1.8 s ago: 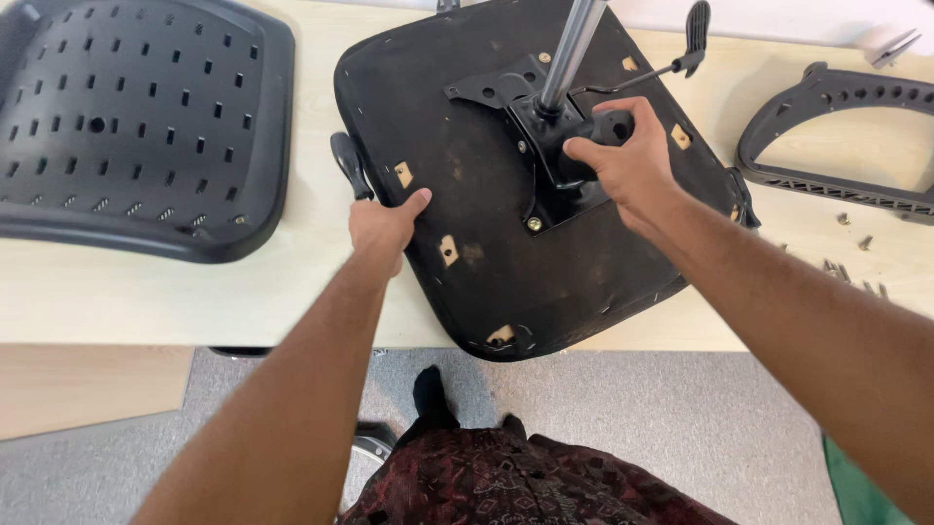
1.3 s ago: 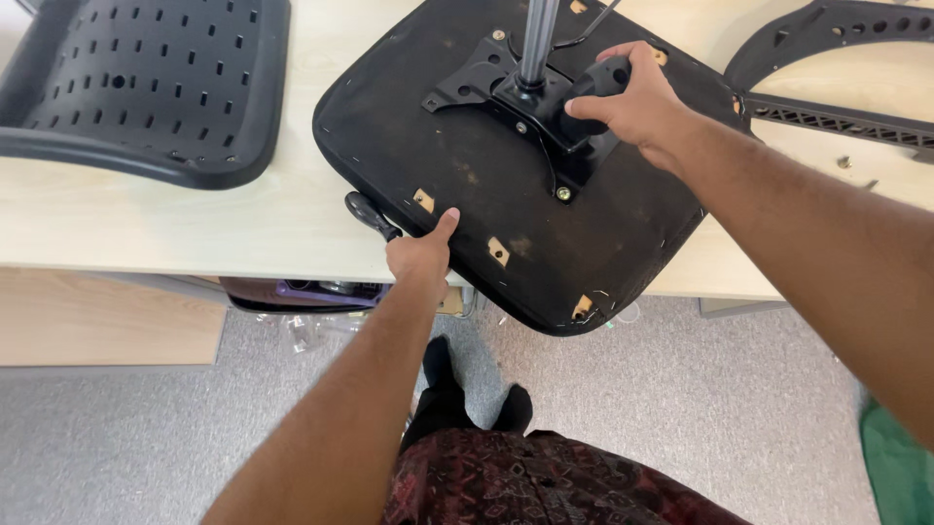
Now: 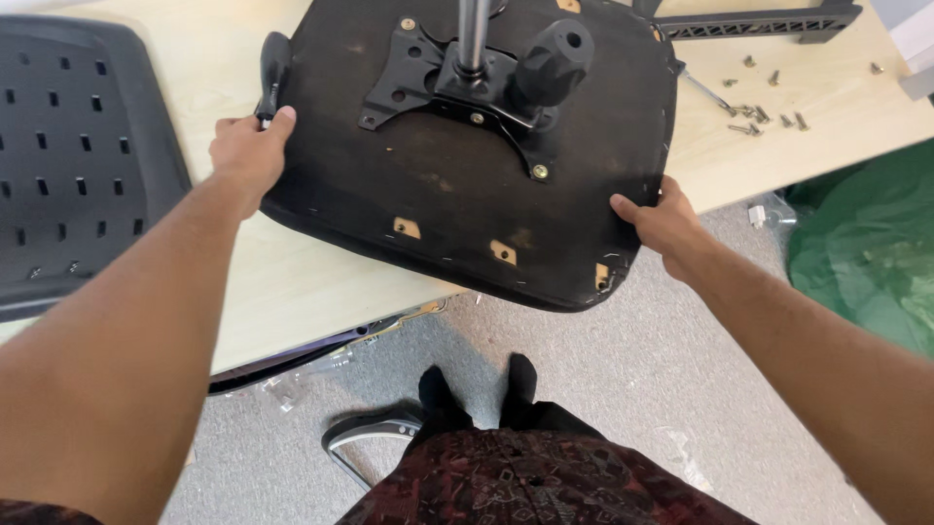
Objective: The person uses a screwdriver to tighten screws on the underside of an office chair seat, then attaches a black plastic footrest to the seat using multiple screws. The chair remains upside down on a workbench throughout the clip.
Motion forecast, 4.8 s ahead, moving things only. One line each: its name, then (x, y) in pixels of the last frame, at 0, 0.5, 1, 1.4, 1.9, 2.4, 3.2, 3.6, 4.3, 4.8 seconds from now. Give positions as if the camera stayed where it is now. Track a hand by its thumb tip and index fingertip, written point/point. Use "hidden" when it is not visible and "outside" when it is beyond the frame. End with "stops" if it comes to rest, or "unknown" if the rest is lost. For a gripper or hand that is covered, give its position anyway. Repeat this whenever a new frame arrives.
black office chair seat with gas lift: (474, 124) (461, 140) (465, 140) (457, 139) (449, 137) (456, 142) (461, 140) (455, 142) (471, 179) (471, 179)
black-handled screwdriver: (271, 88) (275, 174) (310, 202) (302, 202) (293, 214) (292, 224) (316, 236) (317, 245) (311, 361) (318, 456)
left hand: (295, 113)/(273, 138) (299, 199)/(275, 215) (326, 223)/(307, 242) (319, 224)/(301, 250) (310, 238)/(297, 268) (312, 246)/(300, 273) (329, 262)/(314, 282) (334, 267)/(317, 290) (334, 387)/(330, 404) (338, 468)/(333, 485)
right hand: (614, 202)/(646, 188) (612, 173)/(630, 152) (607, 149)/(630, 130) (602, 154)/(632, 138) (600, 161)/(627, 147) (605, 178)/(634, 169) (603, 200)/(647, 182) (584, 213)/(645, 178) (593, 263)/(591, 260) (515, 331)/(523, 328)

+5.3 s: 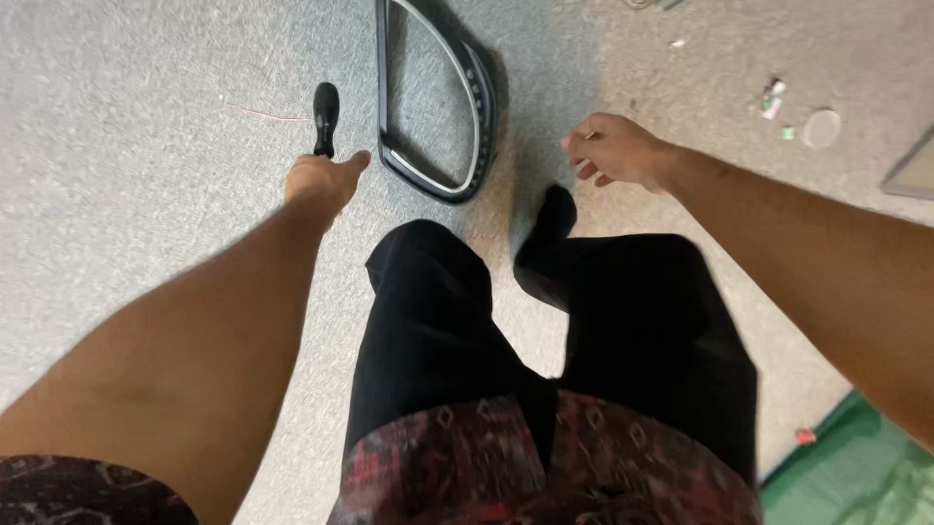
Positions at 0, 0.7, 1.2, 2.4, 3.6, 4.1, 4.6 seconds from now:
black-handled screwdriver: (324, 128) (329, 96) hidden (370, 146) outside outside outside
black plastic loop frame (footrest/armrest): (435, 90) (445, 105) (460, 138) (517, 184) (699, 87) (693, 144) (696, 85)
left hand: (365, 158)/(325, 184) (379, 136)/(321, 119) (369, 138)/(362, 153) (408, 211)/(377, 202) (492, 2)/(451, 47) outside outside
right hand: (566, 139)/(573, 145) (536, 158)/(540, 115) (548, 163)/(558, 142) (615, 204)/(613, 218) (757, 132)/(778, 49) (792, 241)/(817, 155) (793, 268)/(827, 205)

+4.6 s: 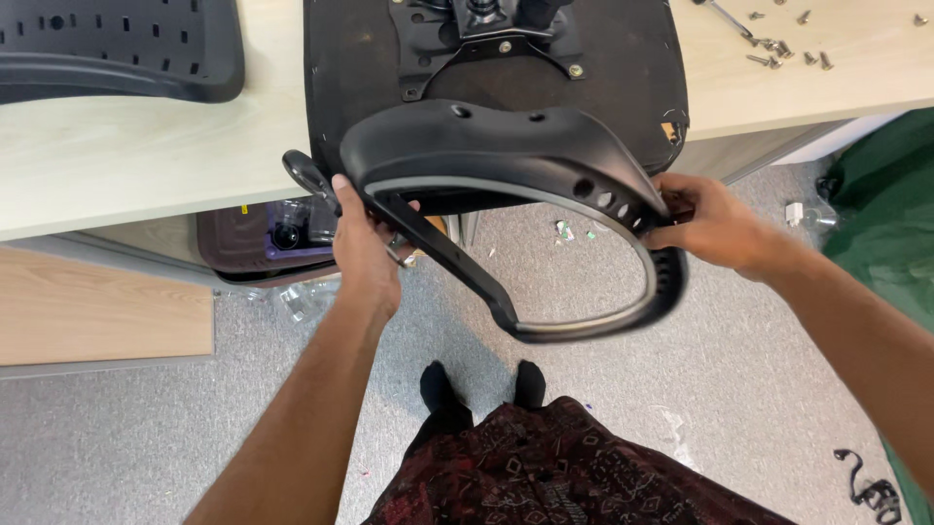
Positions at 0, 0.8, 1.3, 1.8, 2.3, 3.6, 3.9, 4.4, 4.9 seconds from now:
black-handled screwdriver: (318, 187) (330, 165) (331, 138) (467, 115) (475, 144) (587, 66) (574, 60) (564, 57) (584, 62)
black plastic loop frame (footrest/armrest): (518, 219) (550, 218) (535, 213) (572, 240) (511, 253) (596, 169) (591, 157) (589, 155) (601, 152)
left hand: (339, 184)/(391, 197) (412, 184)/(381, 210) (383, 153)/(394, 172) (579, 190)/(513, 171) (576, 251)/(500, 212) (575, 177)/(557, 131) (575, 174)/(548, 122) (579, 164)/(548, 119) (591, 164)/(562, 125)
right hand: (646, 247)/(631, 206) (621, 229)/(637, 211) (651, 223)/(651, 187) (638, 284)/(650, 226) (544, 270)/(559, 213) (683, 188)/(738, 128) (674, 176)/(702, 126) (678, 173)/(701, 129) (687, 163)/(709, 119)

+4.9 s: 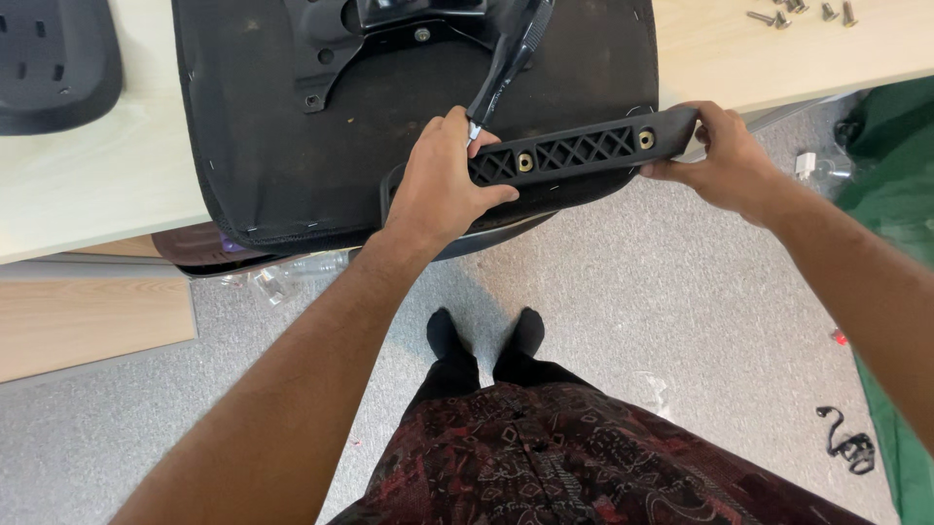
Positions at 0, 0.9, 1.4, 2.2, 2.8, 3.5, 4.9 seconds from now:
black-handled screwdriver: (499, 76) (437, 91) (437, 96) (374, 112) (356, 146) (348, 160) (344, 156)
left hand: (516, 198)/(480, 154) (465, 206)/(418, 168) (469, 209)/(421, 171) (440, 237)/(377, 190) (432, 245)/(370, 195) stops
right hand: (640, 177)/(671, 117) (565, 192)/(561, 135) (568, 192)/(562, 138) (569, 196)/(562, 140) (542, 197)/(533, 132) (550, 189)/(544, 134) (539, 193)/(535, 135)

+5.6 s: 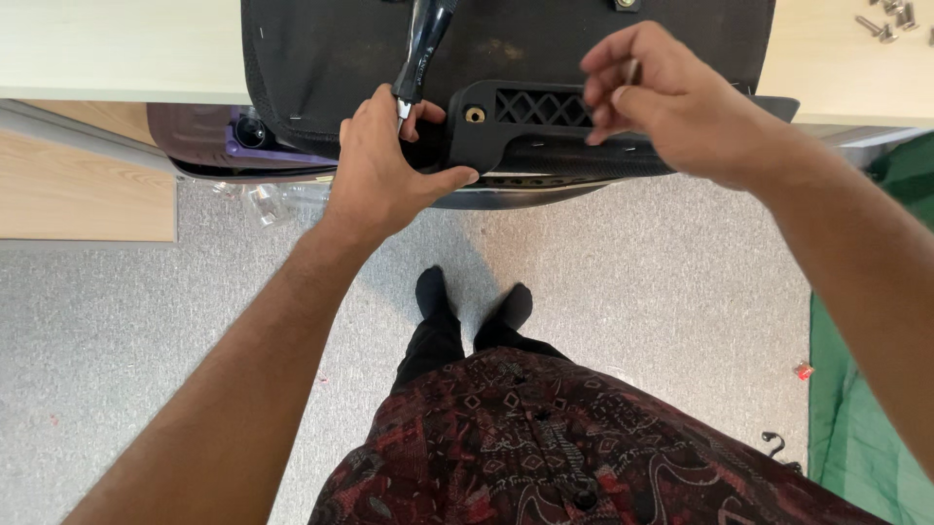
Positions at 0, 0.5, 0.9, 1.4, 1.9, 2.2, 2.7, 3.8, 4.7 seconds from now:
black-handled screwdriver: (417, 58) (420, 61) (421, 62) (424, 61) (424, 57) (426, 54) (426, 52) (432, 55) outside
metal screw: (632, 73) (512, 91) (491, 105) (477, 116) (468, 122) (472, 114) (472, 120) (475, 124) (476, 113)
left hand: (472, 181)/(420, 130) (469, 181)/(419, 128) (471, 181)/(421, 132) (473, 183)/(423, 132) (473, 183)/(425, 128) (473, 183)/(425, 131) (473, 188)/(426, 136) (476, 175)/(424, 142) (499, 26)/(507, 13)
right hand: (616, 91)/(593, 73) (491, 113)/(510, 113) (505, 99)/(483, 94) (482, 115)/(485, 104) (474, 133)/(472, 116) (473, 127)/(479, 101) (481, 129)/(471, 113) (488, 72)/(487, 44) outside

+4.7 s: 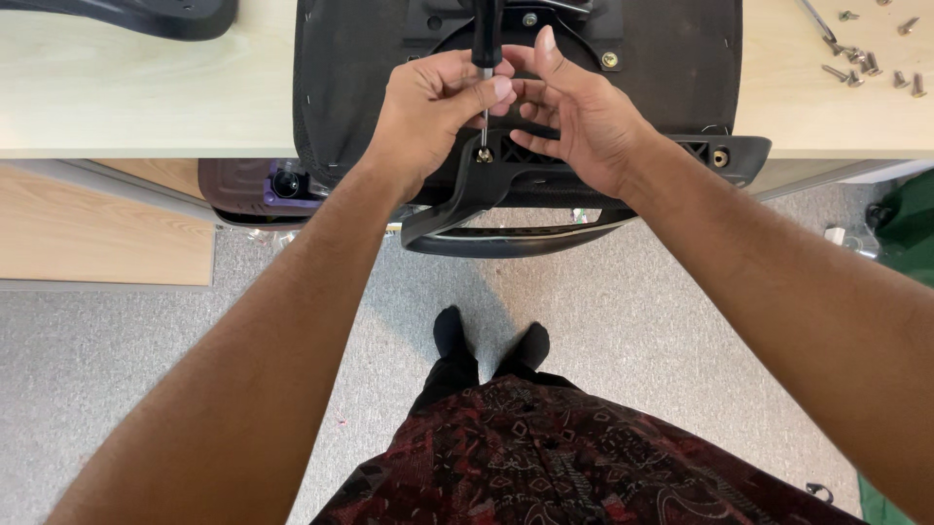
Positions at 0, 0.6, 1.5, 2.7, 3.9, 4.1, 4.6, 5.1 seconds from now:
black-handled screwdriver: (486, 51) (486, 59) (454, 82) (473, 88) (532, 84) (531, 86) (533, 87) (542, 88)
black plastic loop frame (footrest/armrest): (584, 178) (584, 178) (592, 175) (588, 171) (559, 158) stops
metal screw: (483, 155) (483, 155) (486, 153) (474, 148) (761, 64) (773, 57) (771, 45) (771, 45)
metal screw: hidden hidden hidden hidden hidden hidden (843, 59) (597, 118)
left hand: (500, 85)/(507, 74) (507, 100)/(507, 82) (493, 197)/(444, 137) (499, 202)/(448, 147) (534, 178)/(493, 127) (536, 179)/(493, 131) stops
right hand: (549, 38)/(500, 58) (538, 55)/(501, 70) (492, 166)/(487, 147) (484, 154)/(478, 145) (757, 53)/(772, 50) (784, 61)/(805, 58) (837, 69)/(861, 60) (621, 119)/(611, 113)

